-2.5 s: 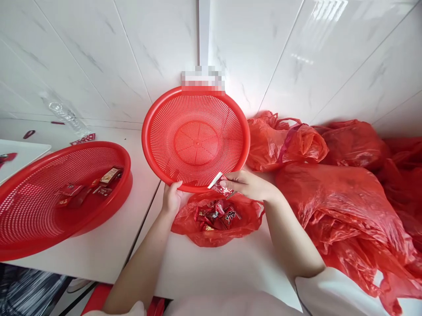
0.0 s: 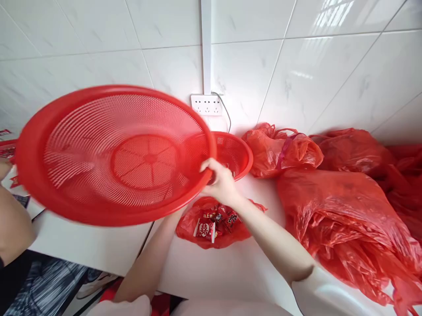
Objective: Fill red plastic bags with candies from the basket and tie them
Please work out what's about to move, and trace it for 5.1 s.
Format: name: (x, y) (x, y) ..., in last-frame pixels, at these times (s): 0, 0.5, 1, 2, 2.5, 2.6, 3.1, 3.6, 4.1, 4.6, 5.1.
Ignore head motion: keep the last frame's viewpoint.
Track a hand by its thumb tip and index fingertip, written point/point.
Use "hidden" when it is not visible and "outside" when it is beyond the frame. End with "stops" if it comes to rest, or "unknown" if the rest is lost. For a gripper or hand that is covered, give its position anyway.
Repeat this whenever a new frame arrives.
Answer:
red mesh plastic basket: (120, 156) (102, 188) (111, 170) stops
red plastic bag: (216, 224) (216, 224) (216, 224) (216, 224) (221, 208) (228, 200) (228, 199) (235, 206) (217, 205) (225, 217) (227, 214)
right hand: (197, 186)/(202, 175) (144, 203)/(149, 191) (165, 192)/(159, 188) (236, 192)/(232, 181) (276, 181)/(273, 170) (285, 168)/(285, 156) (247, 168)/(230, 156) (242, 183)/(244, 184) (248, 188)/(230, 171) (235, 181)/(235, 182) (241, 176)/(242, 173)

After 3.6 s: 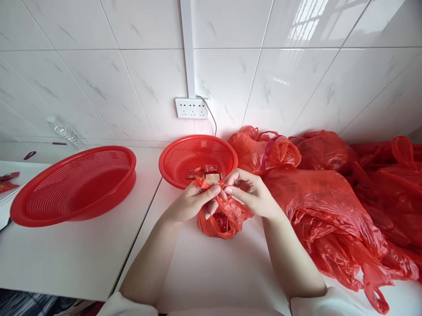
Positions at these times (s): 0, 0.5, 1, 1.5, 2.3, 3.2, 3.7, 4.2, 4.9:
red plastic bag: (222, 213) (203, 213) (212, 225) (214, 222) (225, 206) (235, 217) (326, 219) outside hidden
left hand: (219, 186)/(224, 198) (210, 201)/(218, 200) (216, 197)/(222, 194) (215, 182)/(227, 194) (164, 169)/(161, 192) (199, 176)/(199, 175) (194, 176)/(195, 178) stops
right hand: (228, 190)/(229, 191) (232, 196)/(215, 178) (220, 188)/(221, 189) (226, 183)/(228, 179) (293, 152)/(270, 162) (226, 210)/(224, 187) unknown

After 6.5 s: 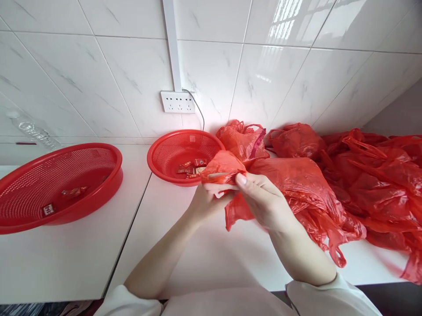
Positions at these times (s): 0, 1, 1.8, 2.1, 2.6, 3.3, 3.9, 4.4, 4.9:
red mesh plastic basket: (186, 157) (186, 157) (186, 157) (186, 157) (186, 157) (186, 157) (186, 155) (185, 153) (188, 145)
red plastic bag: (228, 180) (217, 198) (200, 217) (221, 213) (222, 217) (208, 219) (188, 212) (166, 206) (202, 198)
left hand: (236, 190)/(241, 184) (211, 180)/(207, 190) (202, 174)/(198, 186) (205, 204)/(210, 194) (207, 227)/(209, 235) (191, 234)/(199, 208) (182, 182)/(185, 180) (172, 185)/(171, 181) (177, 187)/(177, 185)
right hand: (240, 174)/(216, 188) (219, 204)/(209, 188) (214, 210)/(209, 207) (240, 199)/(238, 196) (222, 214)/(214, 208) (230, 228)/(213, 199) (207, 207)/(197, 199) (194, 214)/(193, 214) (206, 189)/(201, 191)

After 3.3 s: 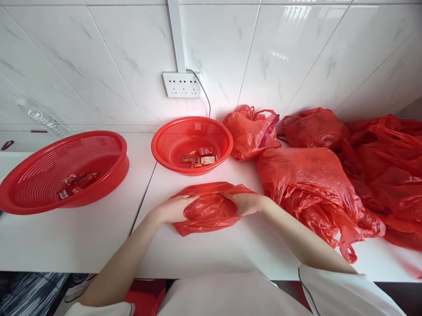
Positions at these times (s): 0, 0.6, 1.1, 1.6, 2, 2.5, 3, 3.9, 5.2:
red mesh plastic basket: (192, 146) (188, 142) (185, 138) (187, 130) (199, 134) (193, 127) (192, 129) stops
red plastic bag: (211, 208) (190, 201) (169, 196) (210, 202) stops
orange-red candy packet: hidden hidden (192, 146) (192, 146) (196, 154) (201, 164) (203, 163) hidden (210, 201)
red and white dotted candy: hidden hidden (189, 156) (189, 156) (189, 156) (189, 156) (189, 156) (189, 156) (200, 173)
left hand: (194, 222)/(202, 197) (185, 171)/(187, 169) (174, 174)/(174, 170) (180, 176)/(180, 174) (190, 180)/(191, 176) (185, 178)/(185, 171) stops
right hand: (233, 217)/(216, 189) (209, 197)/(199, 188) (196, 203)/(196, 203) (208, 179)/(203, 180) (197, 183)/(193, 178) (207, 166)/(203, 159) (209, 162)/(204, 160) (199, 186)/(194, 178) (198, 179)/(193, 173)

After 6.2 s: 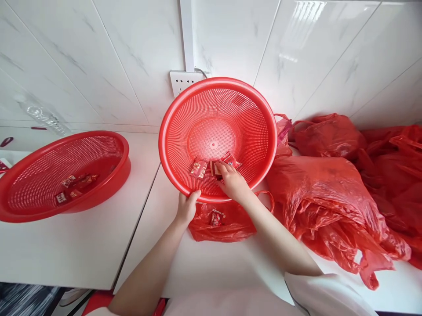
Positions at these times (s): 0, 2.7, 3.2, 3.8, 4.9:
red mesh plastic basket: (218, 140) (219, 142) (212, 139) (223, 144) (209, 140)
cream snack packet with dark edges: (218, 169) (230, 220) stops
black and red candy: hidden (213, 180) (218, 180) (228, 226) (228, 226)
small red wrapped candy: (230, 161) (230, 161) (230, 161) (231, 167) (226, 199)
left hand: (199, 190)/(199, 186) (198, 188)/(198, 184) (194, 186)/(194, 182) (197, 189)/(197, 188) (192, 185)/(192, 179)
right hand: (217, 178)/(214, 162) (213, 185)/(207, 176) (219, 179)/(212, 176) (231, 173)/(233, 163) (220, 194)/(224, 201)

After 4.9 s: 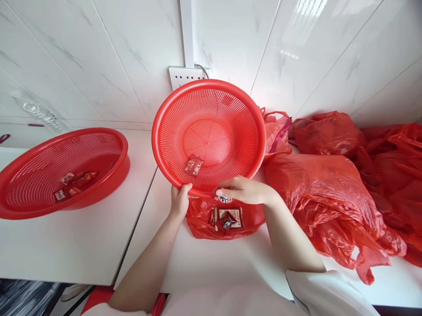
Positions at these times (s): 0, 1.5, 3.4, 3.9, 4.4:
red mesh plastic basket: (63, 173) (63, 173) (225, 96) (69, 214) (71, 199)
red mesh plastic basket: (208, 138) (206, 136) (121, 146) (161, 148) (197, 150)
small red wrapped candy: (225, 197) (241, 219) stops
red candy packet with round prints: (194, 165) (220, 170) (215, 220) stops
left hand: (191, 182)/(191, 177) (190, 182)/(188, 175) (150, 175)/(135, 172) unknown
right hand: (219, 191)/(223, 199) (217, 172)/(215, 167) (253, 157)/(265, 148) (178, 225)/(185, 200) (115, 217)/(119, 197)

